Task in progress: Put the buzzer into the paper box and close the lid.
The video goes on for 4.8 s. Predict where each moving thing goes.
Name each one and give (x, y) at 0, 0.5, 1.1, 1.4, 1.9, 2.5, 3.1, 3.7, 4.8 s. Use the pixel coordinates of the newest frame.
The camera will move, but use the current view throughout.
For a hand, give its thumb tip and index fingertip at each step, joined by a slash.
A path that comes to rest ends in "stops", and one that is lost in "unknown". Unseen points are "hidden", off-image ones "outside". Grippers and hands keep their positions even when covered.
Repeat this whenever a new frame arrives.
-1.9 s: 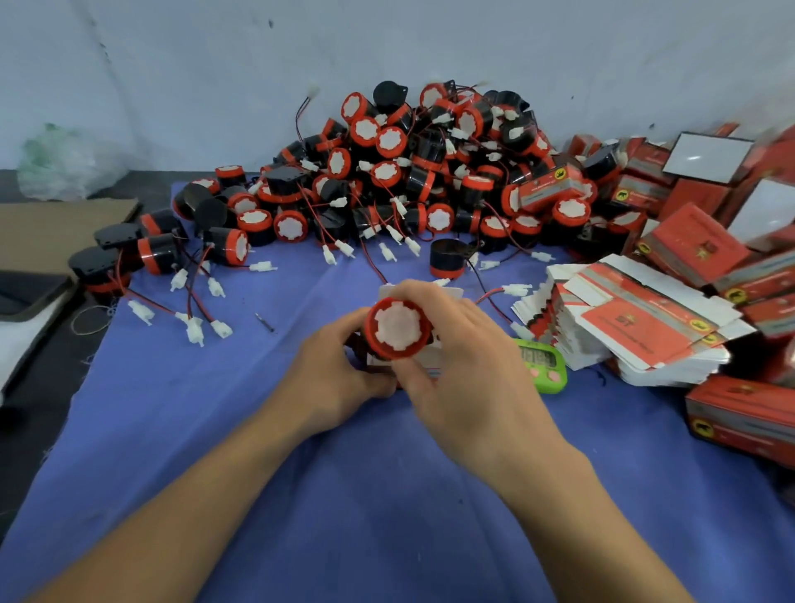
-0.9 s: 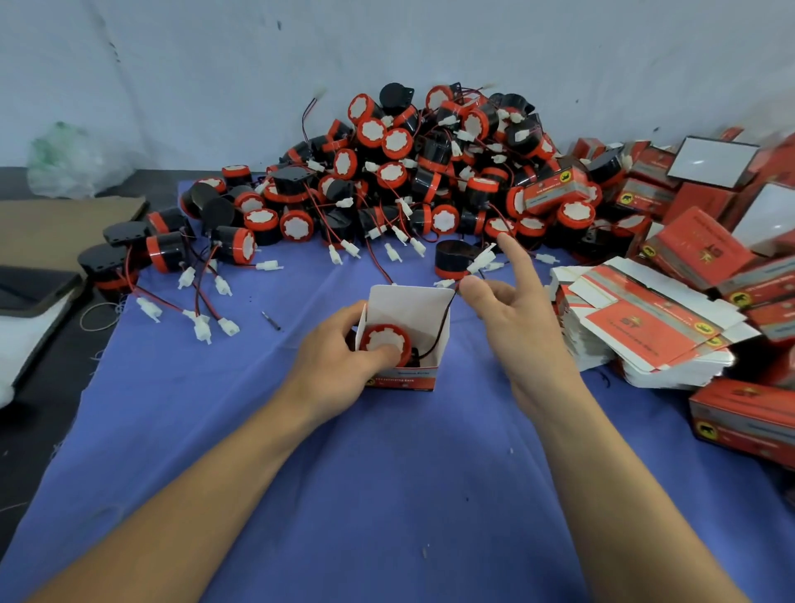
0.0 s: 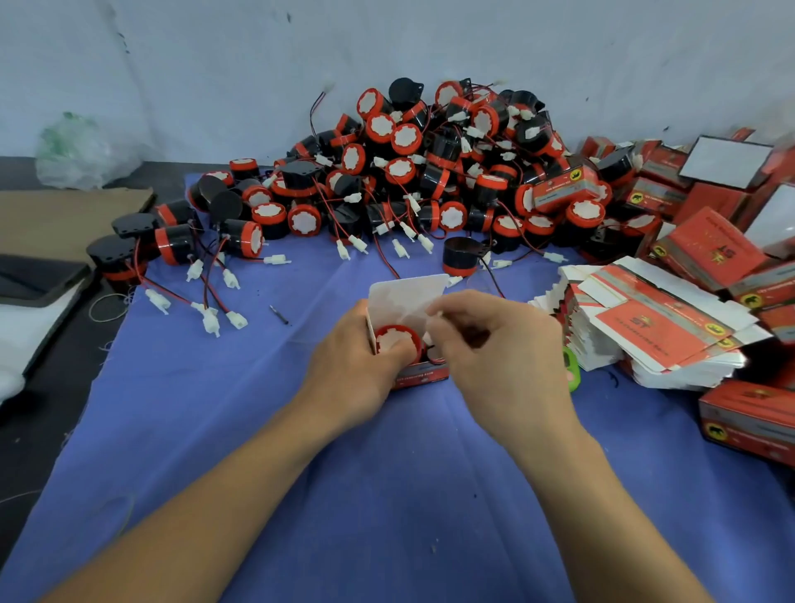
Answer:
red paper box: (409, 333) (419, 341) (418, 341) (418, 341) (420, 345) (419, 353) (421, 352) (419, 366) (423, 367)
left hand: (407, 339)/(406, 322) (414, 347)/(416, 325) (415, 346)/(417, 324) (415, 346)/(417, 324) (416, 348)/(416, 328) (382, 319)/(411, 311) (390, 318)/(413, 309) (399, 345)/(412, 329) (421, 385)/(424, 338)
right hand: (433, 320)/(427, 317) (463, 334)/(457, 340) (434, 332)/(445, 344) (431, 333)/(439, 336) (460, 320)/(448, 301) (433, 346)/(422, 320) (435, 331)/(432, 323) (432, 338)/(418, 331) (439, 384)/(439, 348)

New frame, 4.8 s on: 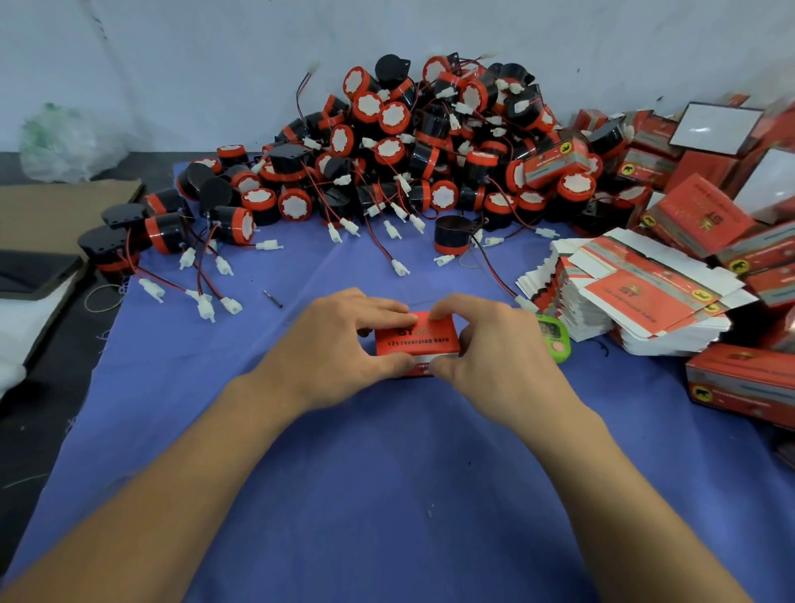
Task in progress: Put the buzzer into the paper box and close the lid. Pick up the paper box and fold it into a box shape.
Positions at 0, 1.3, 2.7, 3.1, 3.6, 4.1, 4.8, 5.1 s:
stack of flat paper boxes: (636, 295) (636, 295) (636, 295) (631, 289) (623, 285) (551, 269) (443, 277) (456, 285)
red paper box: (650, 285) (650, 285) (650, 285) (650, 285) (642, 263) (529, 226) (452, 264) (469, 272)
left hand: (414, 360)/(416, 314) (409, 328)/(426, 306) (355, 309)/(369, 281) (357, 313)/(373, 286) (360, 318)/(381, 295) (365, 318)/(386, 295) (406, 291)/(412, 246) (439, 287)/(429, 239)
right hand: (432, 359)/(431, 323) (442, 334)/(429, 305) (571, 320)/(597, 276) (614, 254)/(595, 240) (560, 313)/(624, 250) (530, 274)/(495, 257) (459, 307)/(483, 247) (472, 307)/(506, 240)

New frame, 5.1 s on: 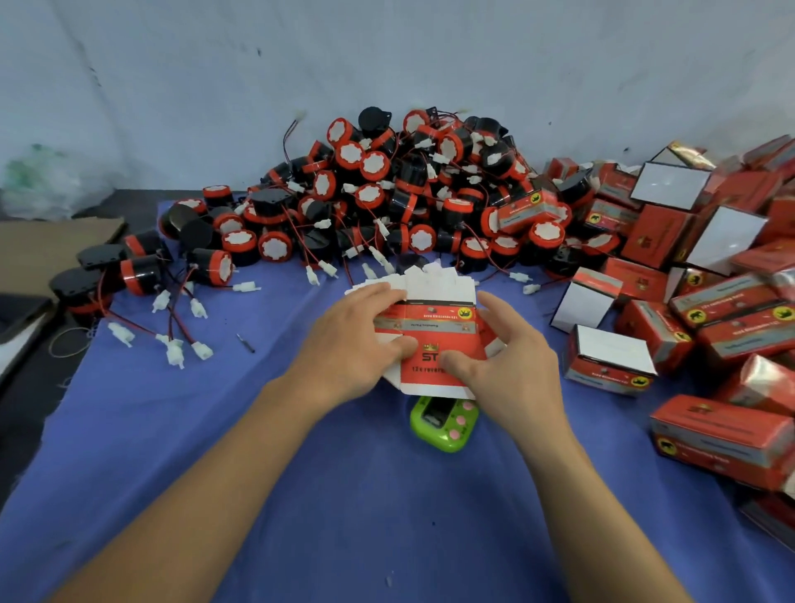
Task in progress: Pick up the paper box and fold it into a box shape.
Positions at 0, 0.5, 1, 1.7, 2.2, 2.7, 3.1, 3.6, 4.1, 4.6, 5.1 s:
stack of flat paper boxes: (425, 336) (426, 333) (424, 332) (436, 320) (432, 318) (390, 318) (392, 315) (384, 306) (413, 295) (412, 315) (434, 302)
red paper box: (429, 333) (434, 332) (430, 334) (442, 295) (456, 293) (407, 301) (400, 304) (383, 297) (429, 291) (428, 302) (456, 285)
left hand: (411, 335)/(403, 286) (389, 322)/(388, 327) (390, 328)/(390, 339) (385, 312)/(379, 331) (340, 352)/(325, 385) (361, 310)/(328, 319) (323, 344)/(325, 332) (322, 325)/(306, 326) (309, 316)/(268, 339) (316, 316)/(306, 335) (313, 305)/(325, 287)
right hand: (442, 356)/(476, 289) (467, 333)/(492, 289) (456, 326)/(477, 302) (496, 289)/(502, 270) (511, 295)/(525, 270) (434, 276)/(454, 307) (414, 302)/(428, 304) (402, 287)/(405, 301) (446, 296)/(443, 305) (456, 292)/(461, 308) (483, 269)/(507, 279)

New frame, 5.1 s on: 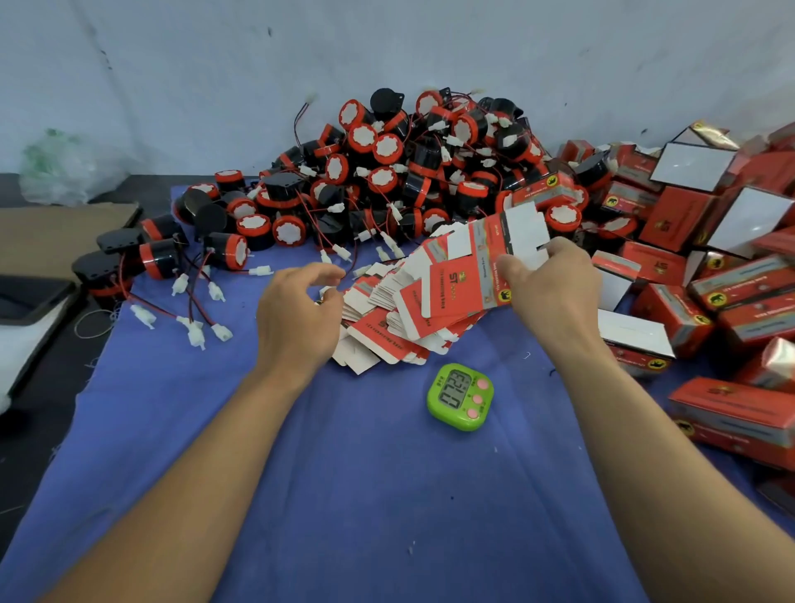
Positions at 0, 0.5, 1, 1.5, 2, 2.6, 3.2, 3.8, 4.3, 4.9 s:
red paper box: (478, 265) (439, 253) (408, 285) (384, 274) (375, 320) (362, 339) (395, 346) (399, 350) (404, 350) (399, 362)
left hand: (329, 288)/(341, 270) (403, 259)/(396, 195) (405, 305)/(432, 242) (350, 265)/(392, 218) (367, 307)/(371, 295) (359, 334)/(352, 304) (376, 311)/(396, 297) (379, 317)/(405, 311) (381, 348)/(405, 302) (390, 351)/(403, 324)
right hand: (500, 252)/(523, 262) (465, 257)/(470, 308) (413, 319)/(410, 260) (388, 348)/(367, 329) (393, 321)/(415, 320) (401, 309)/(383, 305) (419, 343)/(406, 314) (419, 333)/(412, 307) (419, 327)/(414, 313) (415, 350)/(402, 325)

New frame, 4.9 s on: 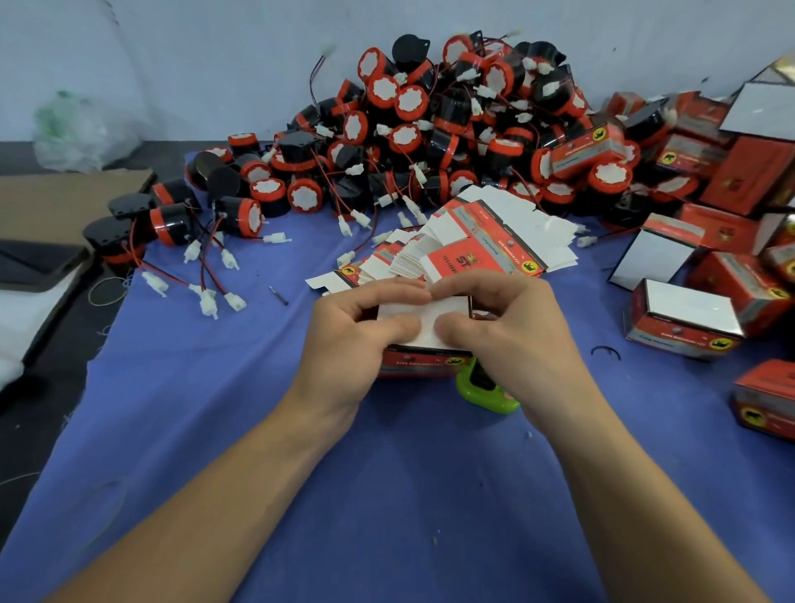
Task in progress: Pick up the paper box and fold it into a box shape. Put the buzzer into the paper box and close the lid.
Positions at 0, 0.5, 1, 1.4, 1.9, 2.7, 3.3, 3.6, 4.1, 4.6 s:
stack of flat paper boxes: (470, 249) (470, 249) (470, 249) (447, 267) (504, 258) (554, 291) stops
red paper box: (424, 334) (424, 327) (386, 273) (302, 254) (301, 257) (333, 247) (333, 247) (333, 247) (333, 247) (317, 264)
red and black buzzer: hidden hidden hidden hidden hidden hidden hidden hidden (441, 281) (506, 239)
pile of red and black buzzers: (431, 137) (431, 137) (431, 137) (431, 137) (431, 137) (404, 137) (407, 144) (410, 157) (430, 147) (429, 161)
left hand: (413, 322)/(429, 293) (385, 265)/(408, 245) (385, 290)/(372, 260) (332, 307)/(297, 255) (321, 297)/(282, 253) (248, 98)/(250, 110) (337, 148)/(330, 152) (373, 159)/(365, 161) (326, 144)/(338, 132) (322, 315)/(315, 234)
right hand: (441, 322)/(427, 294) (434, 290)/(408, 294) (383, 328)/(364, 265) (410, 227)/(426, 205) (389, 297)/(403, 260) (466, 88)/(510, 81) (450, 133)/(464, 138) (449, 156)/(452, 147) (392, 246)/(416, 225) (454, 242)/(486, 208)

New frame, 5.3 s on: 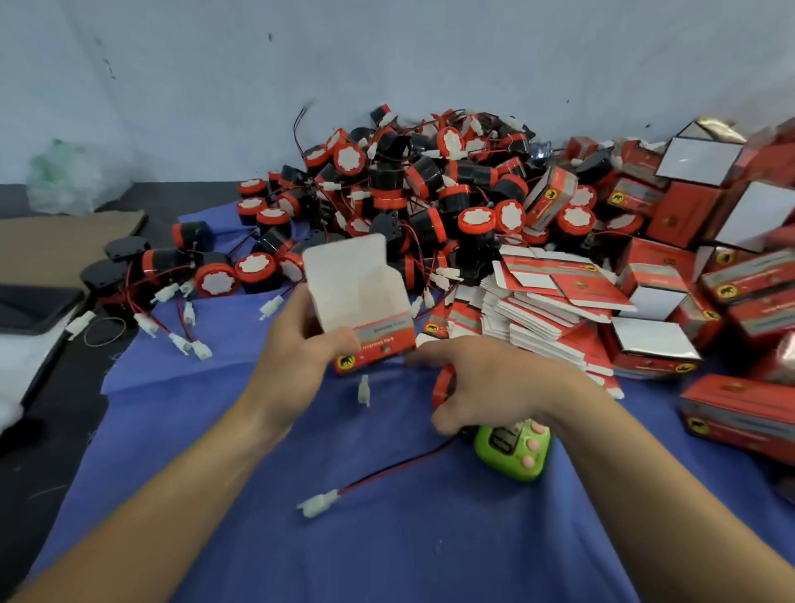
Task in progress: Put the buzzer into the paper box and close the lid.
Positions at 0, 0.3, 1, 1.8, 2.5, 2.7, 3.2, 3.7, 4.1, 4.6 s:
red paper box: (360, 306) (402, 351) (379, 326) (406, 337) (410, 363) (411, 363) (411, 366) (400, 357) (406, 364) (408, 367)
red and black buzzer: (450, 395) (495, 375) (452, 375) (386, 369) (398, 378) (397, 378) (394, 379) (392, 375) (397, 378) (396, 385)
left hand: (352, 343)/(351, 291) (391, 387)/(395, 329) (390, 377)/(374, 308) (401, 415)/(411, 336) (407, 367)/(397, 347) (405, 365)/(401, 344) (400, 365)/(402, 343) (393, 367)/(401, 345) (397, 368)/(400, 341) (406, 370)/(402, 351)
right hand: (434, 421)/(400, 357) (491, 415)/(461, 392) (446, 375)/(456, 305) (421, 406)/(373, 344) (465, 317)/(470, 260) (476, 293)/(496, 272) (475, 295)/(469, 304) (416, 361)/(402, 368) (477, 379)/(431, 382) (419, 350)/(414, 361)

